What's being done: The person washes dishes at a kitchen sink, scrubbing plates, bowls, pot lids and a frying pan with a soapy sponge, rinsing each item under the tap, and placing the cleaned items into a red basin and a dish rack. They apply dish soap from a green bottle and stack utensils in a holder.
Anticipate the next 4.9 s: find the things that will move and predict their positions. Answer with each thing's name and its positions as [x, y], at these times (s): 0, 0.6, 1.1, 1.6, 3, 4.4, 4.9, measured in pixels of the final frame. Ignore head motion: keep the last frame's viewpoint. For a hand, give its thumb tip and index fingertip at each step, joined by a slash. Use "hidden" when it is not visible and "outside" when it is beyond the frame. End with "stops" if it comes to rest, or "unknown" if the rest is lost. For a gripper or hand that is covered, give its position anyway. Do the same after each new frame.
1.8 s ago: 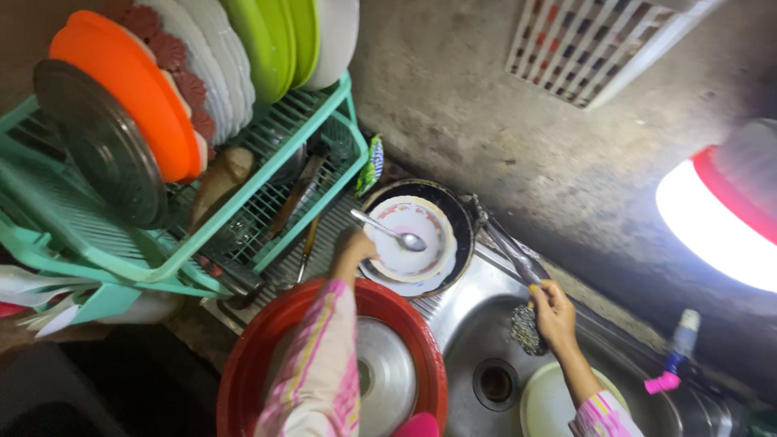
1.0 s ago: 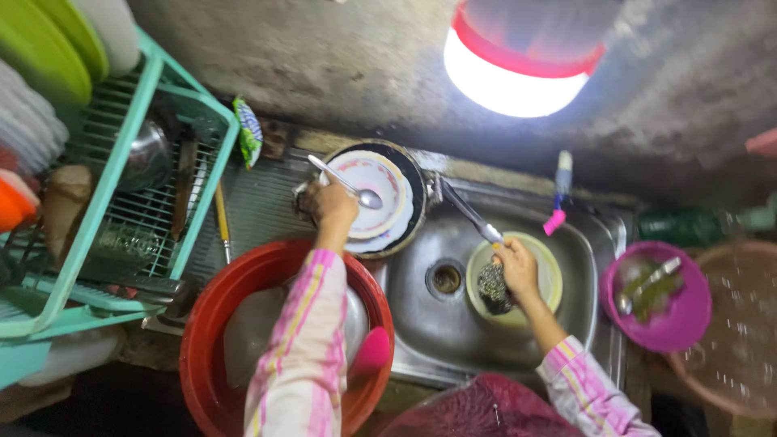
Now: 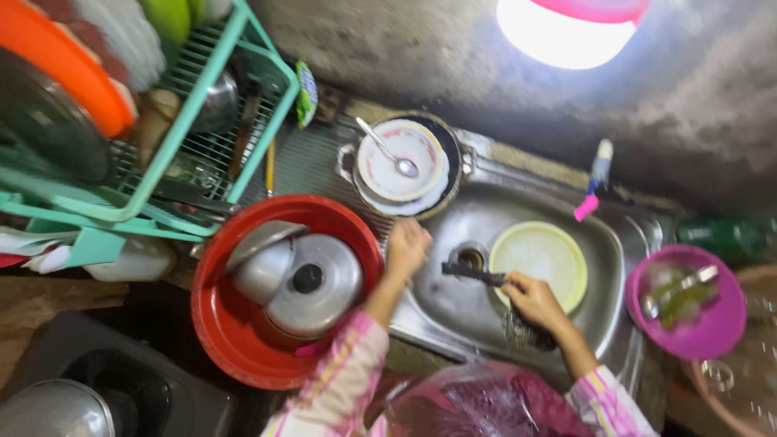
metal tongs: [476, 274] [452, 264] [450, 261] [449, 250] [422, 175] stops
steel wool scourer: [524, 328] hidden hidden [509, 310] [488, 313] [520, 332] [520, 332]
ladle with wooden handle: [270, 174] [293, 169] [312, 165] [430, 209] [415, 234] [428, 239] [428, 239]
green dish soap bottle: [722, 235] [722, 235] [722, 235] [722, 235] [722, 235] [726, 229] [571, 272]
left hand: [415, 231]/[412, 226] [303, 177]/[294, 174] [306, 187]/[305, 187] [415, 194]/[416, 195] [428, 268]/[412, 247] [521, 306]/[512, 288] [515, 319]/[509, 300]
right hand: [506, 287]/[506, 286] [483, 276]/[479, 268] [486, 276]/[483, 268] [492, 268]/[492, 260] [474, 270]/[475, 264] [746, 232]/outside [656, 271]/[630, 261]

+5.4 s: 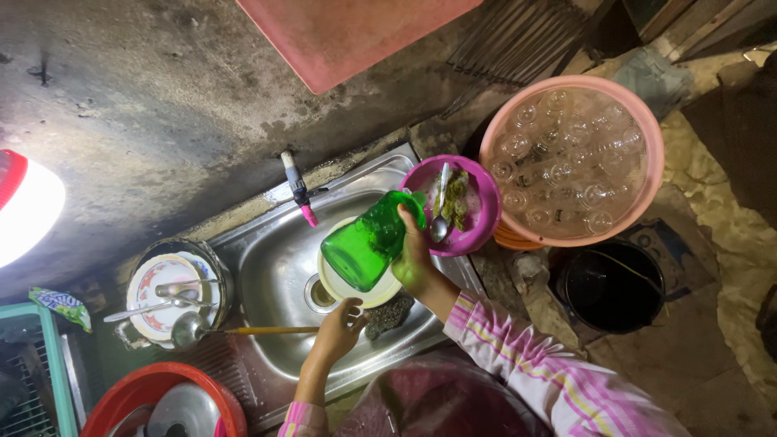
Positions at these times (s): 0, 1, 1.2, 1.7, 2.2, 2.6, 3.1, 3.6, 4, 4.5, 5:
steel wool scourer: [388, 316] [388, 316] [388, 316] [388, 316] [388, 316] [388, 316] [388, 316] [388, 316] [388, 316] [385, 312] [426, 252]
ladle with wooden handle: [239, 330] [239, 330] [239, 330] [239, 330] [239, 330] [239, 330] [239, 330] [239, 330] [239, 330] [239, 330] [287, 316]
metal spoon: [441, 203] [441, 203] [441, 203] [438, 193] [436, 204] [372, 270] [362, 270] [367, 280] [345, 292] [370, 304] [393, 314]
green scrubbing sponge: [454, 200] [454, 200] [454, 200] [455, 200] [464, 206] [426, 214] [449, 194] [346, 274] [310, 290] [359, 343] [387, 312]
green dish soap bottle: [370, 242] [405, 117] [431, 123] stops
left hand: [369, 315]/[359, 302] [372, 308]/[363, 297] [376, 305]/[367, 295] [449, 242]/[455, 227] [449, 226]/[444, 216] [364, 286]/[371, 275] [361, 289]/[364, 274] [364, 296]/[367, 283] [333, 315]/[346, 322] [274, 310]/[254, 320] [298, 292]/[311, 291]
right hand: [401, 207]/[388, 206] [405, 142]/[416, 102] [427, 144]/[446, 104] [470, 213]/[473, 198] [468, 214]/[468, 203] [434, 227]/[427, 207] [453, 200]/[446, 185] [349, 249]/[353, 240] [330, 256]/[321, 261] [374, 325]/[384, 324] [401, 298]/[403, 279]

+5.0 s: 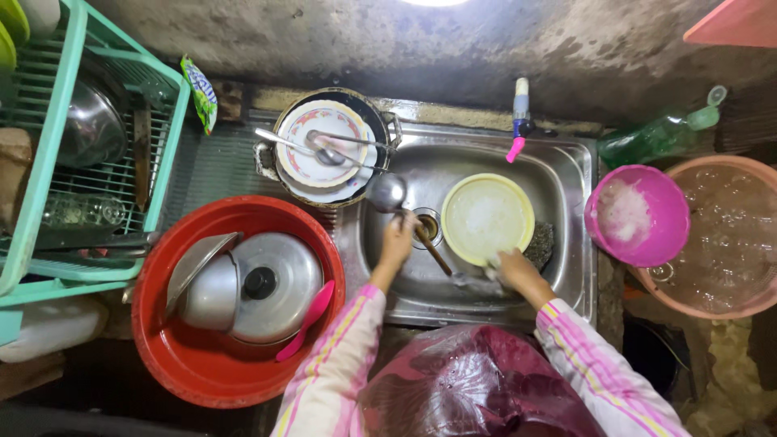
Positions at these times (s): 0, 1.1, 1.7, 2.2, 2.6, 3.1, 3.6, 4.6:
metal tongs: [346, 148] [346, 148] [346, 148] [346, 148] [352, 149] [404, 135] [481, 207] [485, 255]
ladle with wooden handle: [415, 227] [488, 223] [518, 215] [471, 221] [452, 279] [458, 270] stops
green scrubbing sponge: [498, 274] [543, 205] [553, 189] [501, 252] [474, 286] [485, 206] [522, 169] [525, 207]
left hand: [413, 212]/[418, 219] [489, 232]/[492, 233] [487, 251]/[483, 260] [438, 238]/[435, 233] [342, 149]/[340, 147] [409, 172]/[393, 156] [454, 244]/[447, 226] [464, 264]/[468, 267]
right hand: [487, 271]/[494, 256] [540, 174]/[500, 167] [556, 157]/[542, 163] [479, 256]/[486, 250] [478, 294]/[474, 266] [499, 201]/[476, 196] [492, 169]/[500, 162] [493, 203]/[482, 207]

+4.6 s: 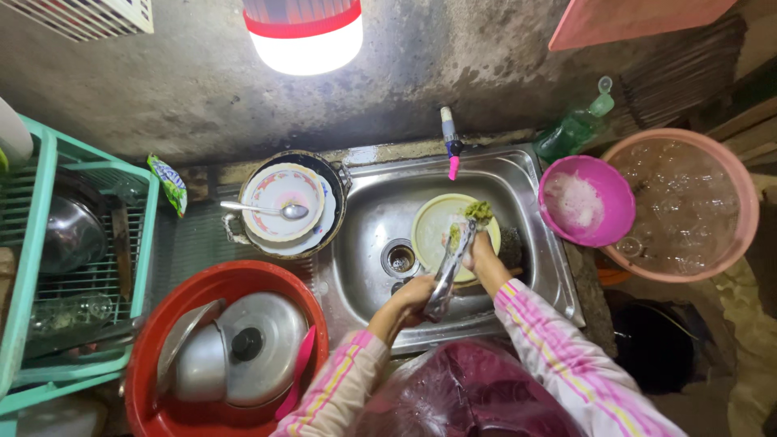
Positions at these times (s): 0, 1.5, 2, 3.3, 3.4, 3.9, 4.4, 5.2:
metal tongs: [450, 267] [423, 283] stops
metal spoon: [265, 210] hidden [422, 225] hidden hidden hidden hidden hidden
green scrubbing sponge: [477, 215] [440, 248] [441, 215] [453, 292] [449, 287] [462, 299] [505, 305] [416, 242]
white bowl with pink floral rim: [283, 202] [283, 202] [283, 202] [299, 191] [314, 184] [426, 206] [447, 238] [409, 231]
left hand: [444, 282]/[448, 285] [305, 198]/[304, 197] [427, 239]/[433, 239] [301, 222]/[283, 216] [309, 220]/[289, 203] [410, 239]/[413, 209] [432, 265]/[435, 252] [386, 241]/[383, 226]
right hand: [456, 219]/[447, 225] [444, 231]/[433, 230] [438, 197]/[431, 197] [441, 291]/[446, 278] [438, 284]/[443, 269] [450, 294]/[453, 288] [494, 301]/[498, 289] [410, 250]/[398, 228]

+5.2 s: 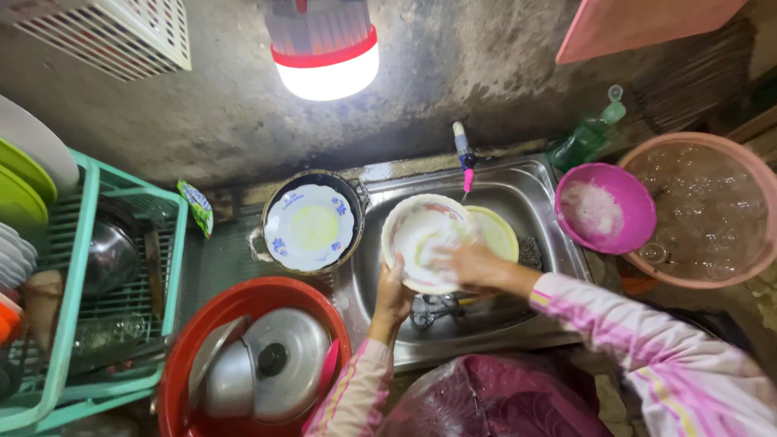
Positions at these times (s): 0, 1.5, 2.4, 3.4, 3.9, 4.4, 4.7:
green scrubbing sponge: [435, 255] [433, 207] [488, 275] [453, 331] [453, 322] [453, 304] [489, 318]
white bowl with pink floral rim: [427, 243] [445, 261] [449, 290] [436, 310] stops
white scalloped bowl with blue flowers: [308, 227] [308, 227] [308, 227] [311, 222] [301, 223] [292, 198] [435, 254]
left hand: [404, 254]/[402, 240] [409, 242]/[422, 234] [381, 244]/[377, 244] [288, 229]/[267, 211] [269, 224]/[254, 212] [284, 217]/[260, 197] [407, 261]/[409, 253]
right hand: [429, 262]/[416, 241] [435, 223]/[426, 207] [473, 287]/[462, 276] [460, 341]/[442, 329] [457, 340]/[448, 315] [449, 319]/[445, 302] [474, 325]/[475, 312]

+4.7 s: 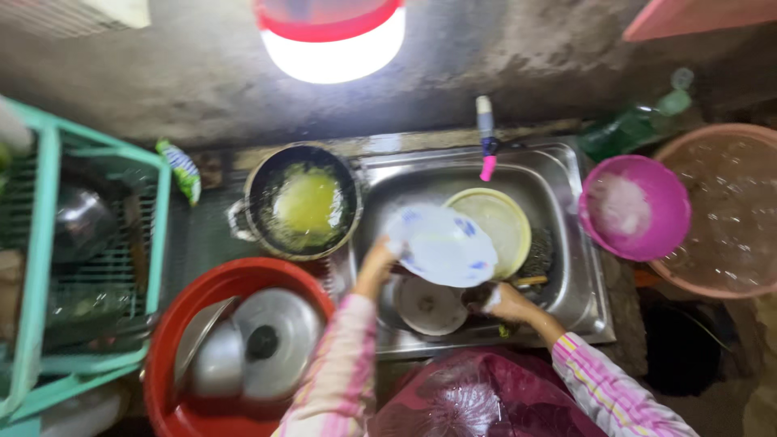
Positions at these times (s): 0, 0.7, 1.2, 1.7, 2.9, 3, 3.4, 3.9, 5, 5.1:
green scrubbing sponge: [488, 303] [514, 289] [451, 243] [476, 192] [476, 188] [478, 223] [451, 208] [591, 211] [618, 208] [618, 208]
white scalloped bowl with blue flowers: [441, 244] [453, 230] [433, 241] [459, 251] [441, 246] [427, 236] [458, 271] [503, 298] [405, 221] [405, 222]
left hand: [408, 241]/[411, 231] [436, 251]/[430, 237] [417, 258]/[404, 230] [419, 253]/[417, 230] [382, 215]/[404, 217] [382, 209]/[407, 211] [409, 229]/[422, 214] [429, 263]/[434, 252] [397, 224]/[395, 226] [400, 221]/[397, 222]
right hand: [471, 310]/[474, 296] [508, 299]/[507, 281] [455, 214]/[453, 200] [453, 232]/[440, 219] [447, 182]/[451, 165] [439, 224]/[444, 205] [427, 221]/[429, 203] [583, 187]/[572, 183] [427, 217]/[414, 213] [454, 193]/[448, 182]

